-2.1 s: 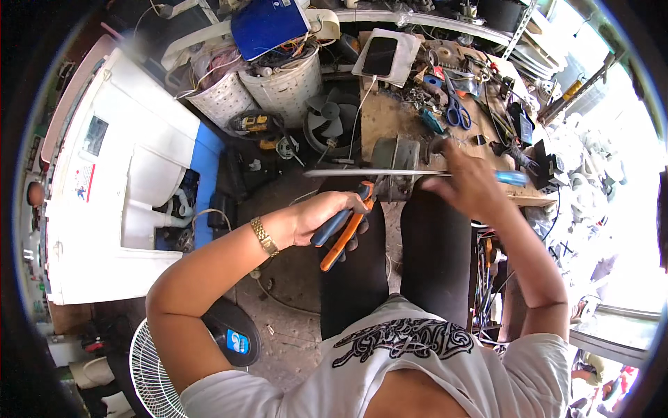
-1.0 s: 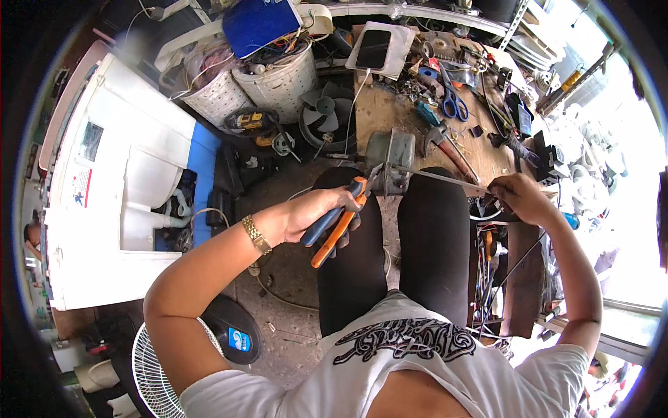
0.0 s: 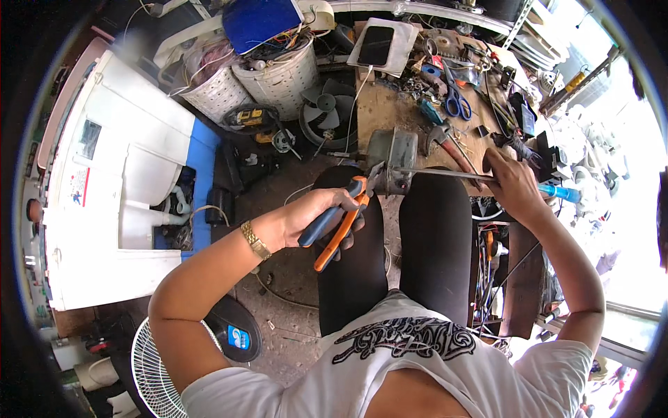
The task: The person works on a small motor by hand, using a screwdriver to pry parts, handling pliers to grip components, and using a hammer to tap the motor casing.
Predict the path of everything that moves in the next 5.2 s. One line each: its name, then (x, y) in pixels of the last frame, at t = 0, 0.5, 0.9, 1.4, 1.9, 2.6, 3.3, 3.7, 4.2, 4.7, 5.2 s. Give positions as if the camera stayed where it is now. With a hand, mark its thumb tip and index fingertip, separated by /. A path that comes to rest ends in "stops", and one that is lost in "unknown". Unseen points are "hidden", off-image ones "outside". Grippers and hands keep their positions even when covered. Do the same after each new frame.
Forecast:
orange and blue pliers: (342, 214) (331, 175) (373, 112) (372, 122) (378, 124) (390, 128) stops
long blue-handled screwdriver: (485, 178) (404, 179) (435, 140) (489, 77) (520, 117) (568, 186) (496, 223) (460, 225) (464, 223) stops
small gray metal motor: (391, 161) (388, 160) (387, 161) (387, 161) (386, 164) (402, 169) stops
left hand: (351, 202)/(363, 208) (332, 167)/(346, 173) (394, 98)/(390, 105) (380, 116)/(371, 116) (421, 149)/(396, 137) (403, 178)/(386, 140) (408, 189)/(382, 149) (414, 181)/(393, 141) (411, 183)/(402, 143) (411, 180)/(408, 142) (407, 183)/(406, 144)
right hand: (484, 176)/(488, 158) (405, 181)/(399, 164) (424, 152)/(431, 142) (459, 69)/(471, 81) (510, 119)/(503, 126) (568, 191)/(550, 188) (514, 300)/(511, 274) (510, 298)/(505, 281) (523, 292)/(516, 274) (538, 290)/(530, 265) (533, 283)/(524, 267)

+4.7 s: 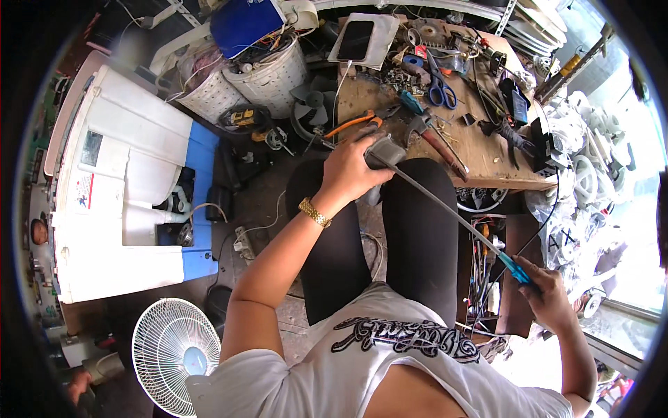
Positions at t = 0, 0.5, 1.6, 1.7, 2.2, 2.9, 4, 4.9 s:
orange and blue pliers: (361, 121) (361, 121) (361, 121) (361, 121) (361, 118) (335, 119) (327, 98) (327, 106)
long blue-handled screwdriver: (454, 213) (450, 217) (465, 203) stops
small gray metal motor: (380, 159) (379, 162) (369, 171) stops
left hand: (389, 172)/(384, 134) (384, 175)/(382, 136) (358, 151)/(361, 149) (356, 150)/(360, 148) (344, 141)/(335, 120) (321, 115)/(318, 110) (303, 69)/(314, 35) (314, 106)/(315, 94)
right hand: (527, 288)/(519, 260) (521, 280)/(512, 262) (531, 265)/(527, 230) (530, 266)/(527, 231) (523, 272)/(521, 238) (525, 273)/(522, 240) stops

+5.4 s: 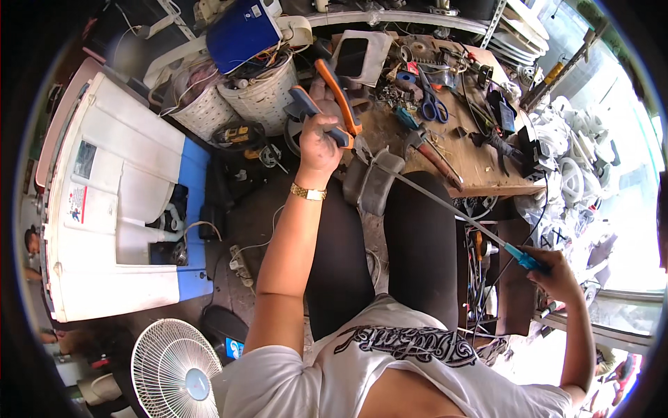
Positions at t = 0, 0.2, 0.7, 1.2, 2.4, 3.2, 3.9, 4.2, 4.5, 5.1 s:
orange and blue pliers: (337, 117) (343, 119) (340, 122) (343, 123) (331, 125) (339, 114) (330, 119) (337, 110) (317, 94) (364, 114)
long blue-handled screwdriver: (464, 216) (468, 215) (472, 204) (479, 221) (473, 210) (481, 203) (479, 195) (517, 193) (481, 155) (454, 154)
left hand: (326, 116)/(325, 81) (344, 120)/(348, 83) (341, 116)/(347, 83) (347, 127)/(357, 85) (321, 123)/(333, 84) (328, 109)/(347, 72) (321, 114)/(336, 75) (335, 96)/(334, 68) (292, 66)/(293, 69) (349, 96)/(361, 98)
right hand: (530, 280)/(521, 252) (534, 274)/(523, 251) (536, 247)/(526, 221) (533, 265)/(520, 246) (531, 244)/(520, 222) (536, 247)/(521, 233) (548, 211)/(530, 186) (544, 222)/(541, 199) (500, 206)/(502, 190) (430, 153)/(428, 134)

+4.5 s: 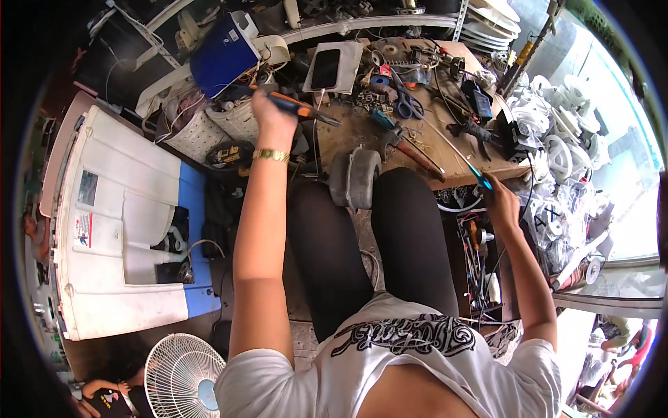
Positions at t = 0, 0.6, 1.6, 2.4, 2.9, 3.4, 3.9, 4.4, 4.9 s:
orange and blue pliers: (296, 108) (344, 121) (326, 113) stops
long blue-handled screwdriver: (446, 141) (420, 147) stops
wooden-handled hammer: (413, 153) (410, 146) (464, 136) (465, 130) (490, 60) (565, 37) (531, 51) (518, 58) (514, 43)
teal cordless driver: (383, 119) (383, 119) (367, 53) (382, 53) (391, 54) (390, 51) (398, 43) (398, 48) (403, 53)
left hand: (269, 85)/(271, 88) (328, 106)/(340, 106) (381, 74)/(379, 69) (398, 76)/(387, 70) (407, 82)/(391, 64) (403, 73)/(394, 64) (408, 63)/(396, 56) (407, 68)/(399, 64) (410, 74)/(399, 69)
right hand: (486, 192)/(487, 176) (413, 150)/(408, 132) (464, 132)/(461, 115) (467, 128)/(462, 117) (490, 64)/(488, 58) outside (526, 6)/(516, 21) (512, 17)/(499, 29) outside/(479, 11)

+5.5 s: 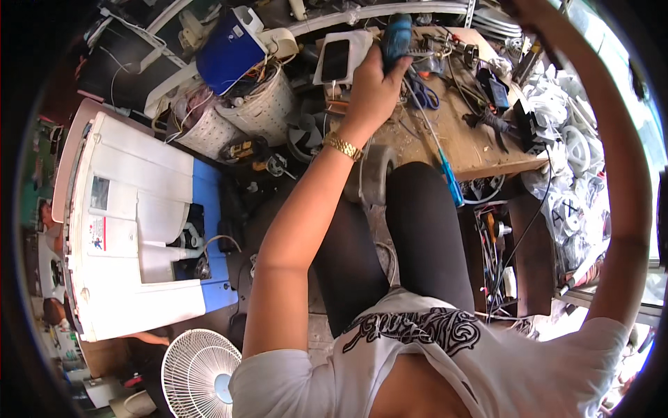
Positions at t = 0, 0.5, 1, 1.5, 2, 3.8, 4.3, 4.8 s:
wooden-handled hammer: (541, 33) (541, 43) (531, 43) hidden (577, 32) (562, 25) (545, 23) (527, 23)
teal cordless driver: (397, 42) (400, 36) (401, 38) (390, 38) (379, 33) (390, 40) (389, 42) (362, 22)
left hand: (410, 56)/(392, 54) (414, 56)/(401, 50) (413, 58)/(399, 54) (406, 60)/(388, 54) (394, 49)/(378, 44) (403, 60)/(387, 55) (406, 63)/(385, 54) (384, 40)/(377, 38)
right hand: outside outside/(513, 8) outside/(499, 12) outside outside outside outside outside

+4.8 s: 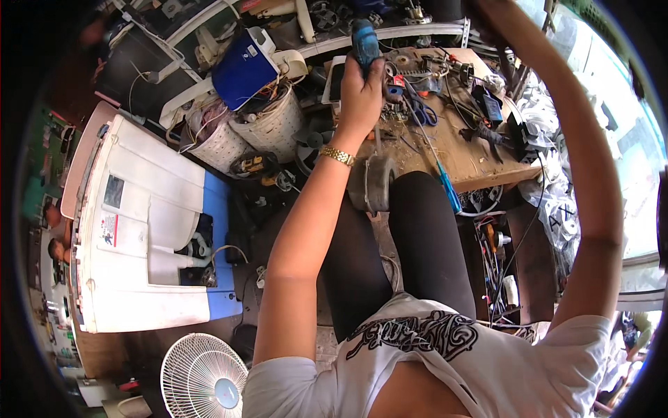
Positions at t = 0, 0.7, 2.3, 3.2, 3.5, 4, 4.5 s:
orange and blue pliers: (380, 134) (380, 134) (380, 134) (380, 134) (360, 130) (341, 138) (338, 141)
long blue-handled screwdriver: (434, 155) (434, 155) (449, 191) (461, 163) (452, 184) (453, 190) (453, 190)
wooden-handled hammer: (501, 37) (463, 150) stops
teal cordless driver: (365, 47) (463, 116) (448, 116) stops
left hand: (384, 62)/(379, 60) (365, 163)/(362, 155) (390, 180)/(359, 162) (380, 168)/(360, 155) (351, 143)/(347, 130) (326, 140)/(330, 131) (354, 139)/(346, 148)
right hand: outside/(447, 3) (468, 135)/(472, 126) (528, 229)/(521, 214) (540, 194)/(531, 174) (533, 225)/(526, 205) (533, 235)/(528, 215) (532, 233)/(528, 216)

